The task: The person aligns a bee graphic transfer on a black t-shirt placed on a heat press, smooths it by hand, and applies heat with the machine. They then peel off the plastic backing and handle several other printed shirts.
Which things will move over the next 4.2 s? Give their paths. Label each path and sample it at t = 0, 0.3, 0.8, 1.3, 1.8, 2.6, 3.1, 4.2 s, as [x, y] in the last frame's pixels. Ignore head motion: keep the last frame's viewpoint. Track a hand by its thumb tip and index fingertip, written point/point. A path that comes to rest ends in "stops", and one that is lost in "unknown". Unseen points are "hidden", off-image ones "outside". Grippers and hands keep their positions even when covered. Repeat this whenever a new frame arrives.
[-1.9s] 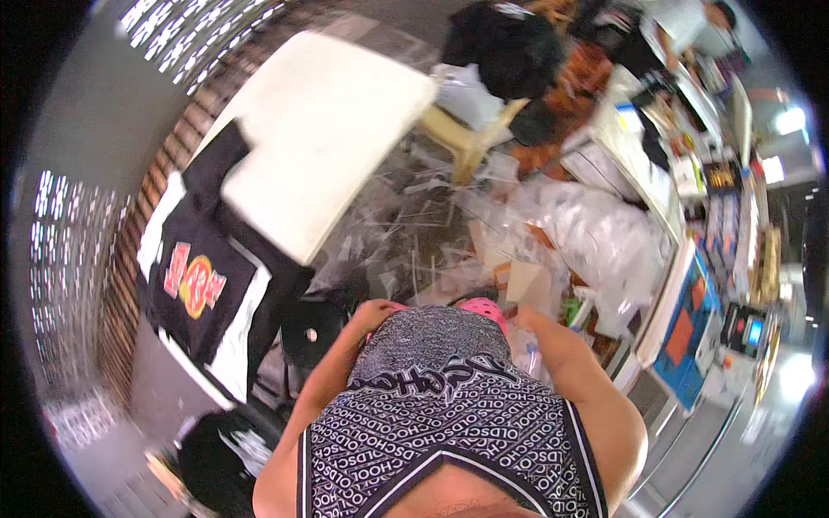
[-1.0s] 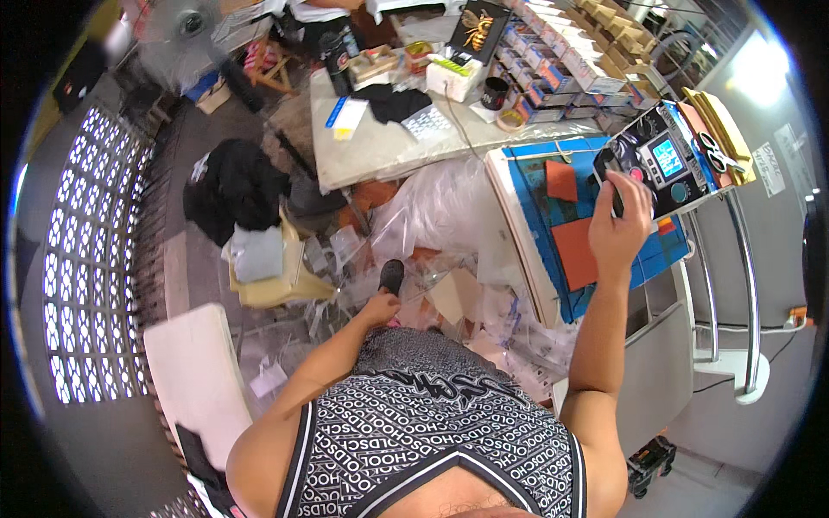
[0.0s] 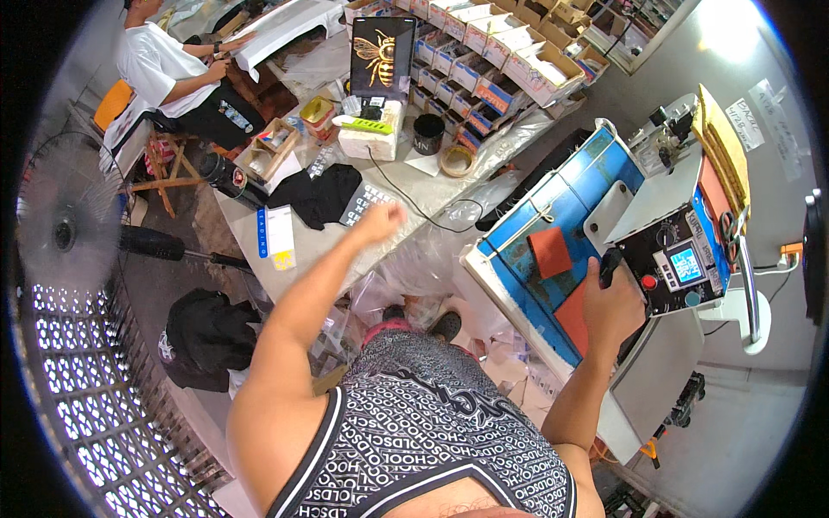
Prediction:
heat press head with blue platen: [609, 246] [606, 246] [609, 249] [617, 242] [616, 241] [624, 241] [627, 239] [638, 257]
left hand: [400, 217]/[400, 219] [370, 68]/[364, 68] [363, 44]/[357, 41] [342, 98]/[339, 95] [355, 101]/[353, 98] [358, 95]/[354, 92] [352, 100]/[350, 97] [355, 100]/[353, 99]
right hand: [592, 266]/[608, 280] [599, 257]/[610, 285] [611, 262]/[620, 290] [615, 260]/[624, 284] [615, 262]/[626, 281] [616, 261]/[625, 284] [615, 265]/[624, 289] [622, 304]/[633, 328]

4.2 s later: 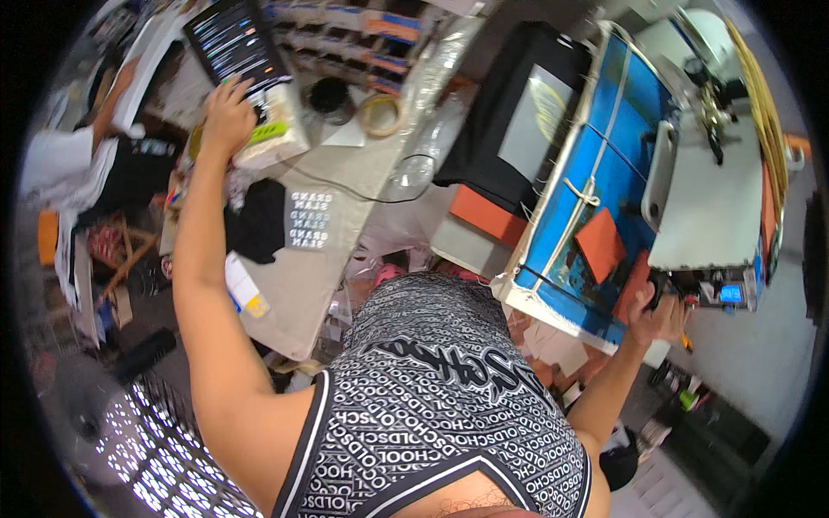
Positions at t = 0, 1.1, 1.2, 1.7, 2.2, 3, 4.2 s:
heat press head with blue platen: [648, 188] [688, 261] [684, 263] [677, 286] [671, 285] [674, 271] [714, 263]
left hand: [252, 107]/[250, 106] [566, 105]/[588, 107] [558, 102]/[585, 106] [553, 100]/[585, 103] [558, 93]/[597, 89] [566, 86]/[607, 88] [473, 174]/[487, 162]
right hand: [646, 280]/[658, 298] [690, 342]/[683, 338] [687, 350]/[679, 345] [680, 370]/[675, 377] [678, 366]/[671, 375] [684, 351]/[678, 351] [557, 180]/[598, 163]

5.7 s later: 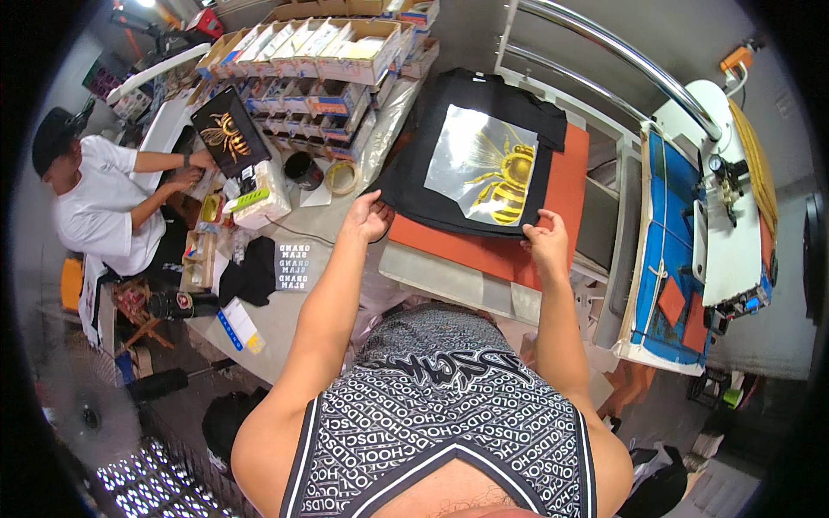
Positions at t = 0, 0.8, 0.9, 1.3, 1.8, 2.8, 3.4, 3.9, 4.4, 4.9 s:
black t-shirt with bee print: [477, 153] [341, 355] [292, 441] outside outside outside outside outside outside outside
left hand: [378, 188]/[385, 191] [232, 383]/[240, 339] [225, 459]/[224, 421] outside outside outside outside outside outside outside
right hand: [526, 225]/[534, 215] [644, 79]/[624, 12] [392, 54]/[364, 6] outside outside/[401, 516] outside outside outside outside [426, 468]/[422, 465]

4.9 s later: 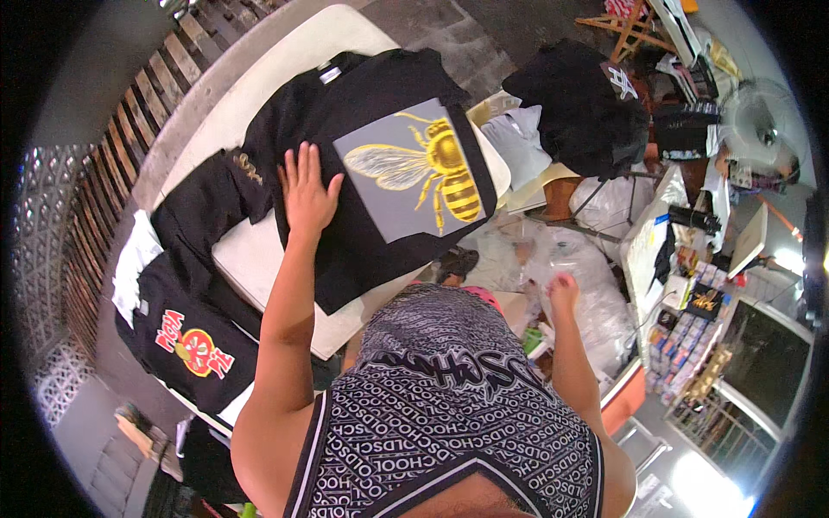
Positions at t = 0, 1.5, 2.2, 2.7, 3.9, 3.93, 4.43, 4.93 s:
left hand: [337, 176]/[312, 147] [450, 272]/[443, 269] [576, 317]/[573, 311] [569, 312]/[566, 306] [603, 330]/[603, 324] [606, 331]/[606, 326] [556, 311]/[554, 307] [443, 271]/[435, 267]
right hand: [552, 277]/[554, 274] [517, 347]/[512, 344] [526, 356]/[520, 353] [539, 349]/[534, 348] [585, 318]/[591, 320] [587, 317]/[593, 320] [589, 339]/[594, 345] [588, 315]/[588, 311]

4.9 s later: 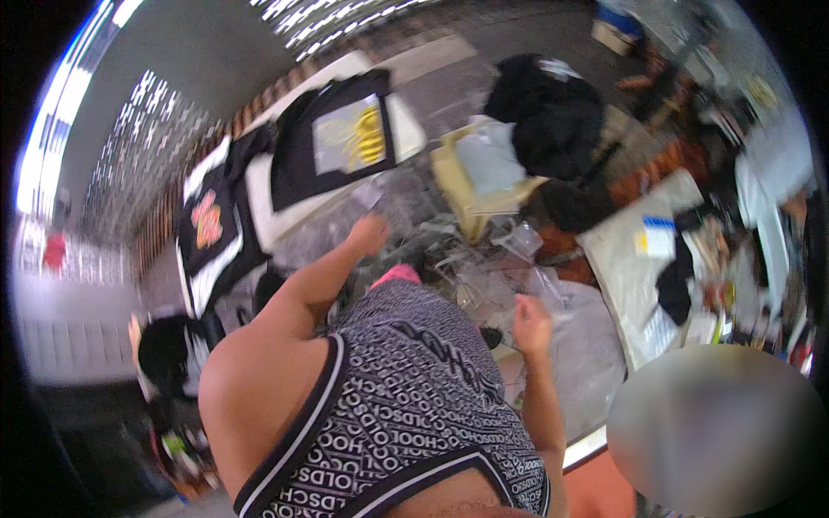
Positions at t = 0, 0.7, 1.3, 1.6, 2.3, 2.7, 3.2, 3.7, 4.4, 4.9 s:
black t-shirt with bee print: [334, 136] [334, 136] [334, 136] [334, 135] [362, 101] [505, 103] [676, 209] [654, 156] [604, 99] [619, 114]
left hand: [380, 232]/[378, 232] [402, 134]/[384, 111] [399, 138]/[390, 114] [400, 179]/[402, 148] [298, 149]/[310, 132] [395, 29]/[410, 21] outside outside outside outside
right hand: [516, 305]/[515, 298] [456, 321]/[461, 322] [437, 248]/[444, 251] [418, 174]/[418, 182] [449, 116]/[453, 103] [676, 119]/[683, 123] [805, 261]/[805, 265] [781, 236]/[778, 238] [773, 119]/[758, 127] [772, 131]/[762, 129]

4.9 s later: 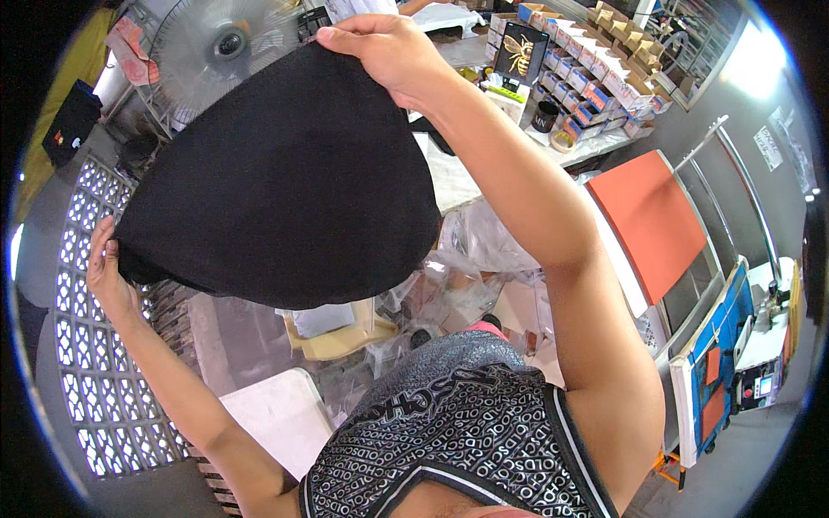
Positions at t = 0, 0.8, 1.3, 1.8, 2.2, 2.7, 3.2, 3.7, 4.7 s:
black t-shirt with bee print: [291, 188] [357, 200] [333, 185] [311, 179] [340, 176] [427, 129] [650, 151] [706, 164] [639, 221]
left hand: [110, 240]/[110, 226] [99, 235]/[102, 223] [100, 221]/[99, 212] [114, 216]/[111, 213] [158, 190]/[148, 194] [196, 103]/[183, 96] [574, 26]/[565, 20] [630, 91]/[639, 91] [622, 236]/[636, 229]
right hand: [320, 33]/[318, 43] outside/[421, 6] outside/[383, 7] [364, 16]/[362, 20] [397, 47]/[395, 45] [553, 109]/[553, 84] [743, 164]/[745, 159] [732, 283]/[734, 275] [633, 264]/[646, 263]

